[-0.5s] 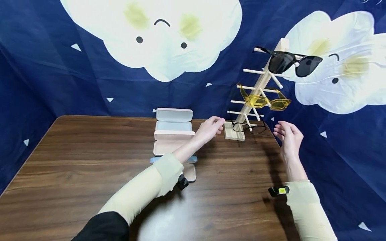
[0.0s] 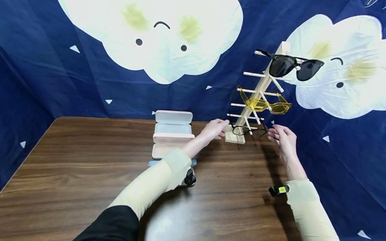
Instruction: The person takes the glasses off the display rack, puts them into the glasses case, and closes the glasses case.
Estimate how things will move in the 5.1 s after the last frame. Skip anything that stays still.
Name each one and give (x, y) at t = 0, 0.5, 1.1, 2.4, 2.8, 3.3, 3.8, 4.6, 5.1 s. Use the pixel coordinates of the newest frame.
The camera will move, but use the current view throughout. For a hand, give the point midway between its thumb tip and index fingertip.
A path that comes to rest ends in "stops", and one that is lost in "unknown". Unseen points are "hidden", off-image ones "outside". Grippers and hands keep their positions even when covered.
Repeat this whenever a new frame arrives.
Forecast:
black-framed clear eyeglasses: (250, 130) (250, 130) (250, 130) (250, 133) (248, 138) (243, 144) (228, 145) (197, 146) (185, 150)
left hand: (223, 122) (226, 125) (229, 128) (229, 128) (227, 131) (222, 138) (206, 140) (171, 142) (158, 148)
right hand: (269, 126) (262, 128) (259, 129) (263, 132) (263, 137) (257, 143) (243, 143) (213, 141) (202, 144)

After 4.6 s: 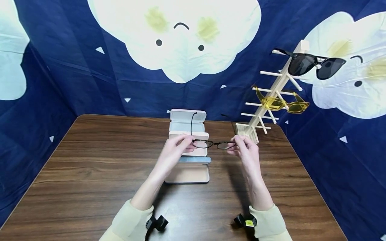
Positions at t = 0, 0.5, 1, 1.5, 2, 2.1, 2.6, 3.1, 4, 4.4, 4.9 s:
black-framed clear eyeglasses: (214, 143) (203, 147) (198, 151) (197, 153) (195, 153) (195, 153) (196, 153) (196, 153) (195, 155) stops
left hand: (188, 139) (176, 144) (170, 147) (170, 148) (168, 146) (167, 145) (165, 140) (170, 143) (170, 145) stops
right hand: (229, 139) (218, 142) (214, 144) (214, 146) (212, 147) stops

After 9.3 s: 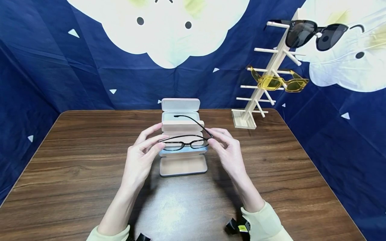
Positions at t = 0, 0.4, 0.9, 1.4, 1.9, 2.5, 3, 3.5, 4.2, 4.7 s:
black-framed clear eyeglasses: (187, 144) (187, 144) (187, 144) (187, 144) (187, 145) (184, 155) (185, 162) stops
left hand: (161, 140) (160, 140) (160, 139) (159, 141) (159, 142) (159, 152) (158, 159) stops
right hand: (202, 135) (202, 136) (201, 136) (201, 137) (201, 139) (198, 149) (199, 156) (199, 158) stops

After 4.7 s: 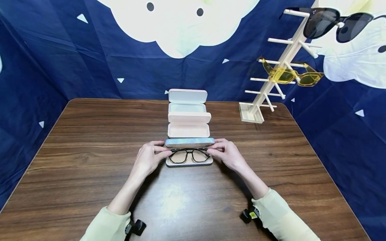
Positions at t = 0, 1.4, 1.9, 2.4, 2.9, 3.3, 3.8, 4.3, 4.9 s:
left hand: (164, 152) (166, 153) (164, 152) (159, 149) (155, 139) (161, 138) (164, 143) stops
right hand: (203, 151) (204, 151) (205, 150) (209, 147) (212, 137) (207, 138) (204, 141) (203, 144) (202, 144)

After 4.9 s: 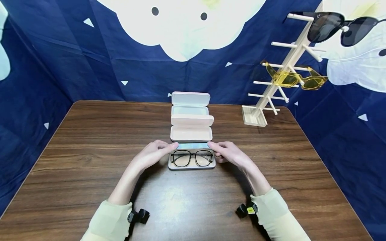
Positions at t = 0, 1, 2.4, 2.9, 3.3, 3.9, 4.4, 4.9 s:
left hand: (168, 146) (168, 148) (168, 150) (168, 151) (168, 152) (168, 154) (168, 156) (168, 159)
right hand: (205, 147) (204, 149) (205, 153) (205, 153) (205, 153) (204, 155) (206, 157) (205, 160)

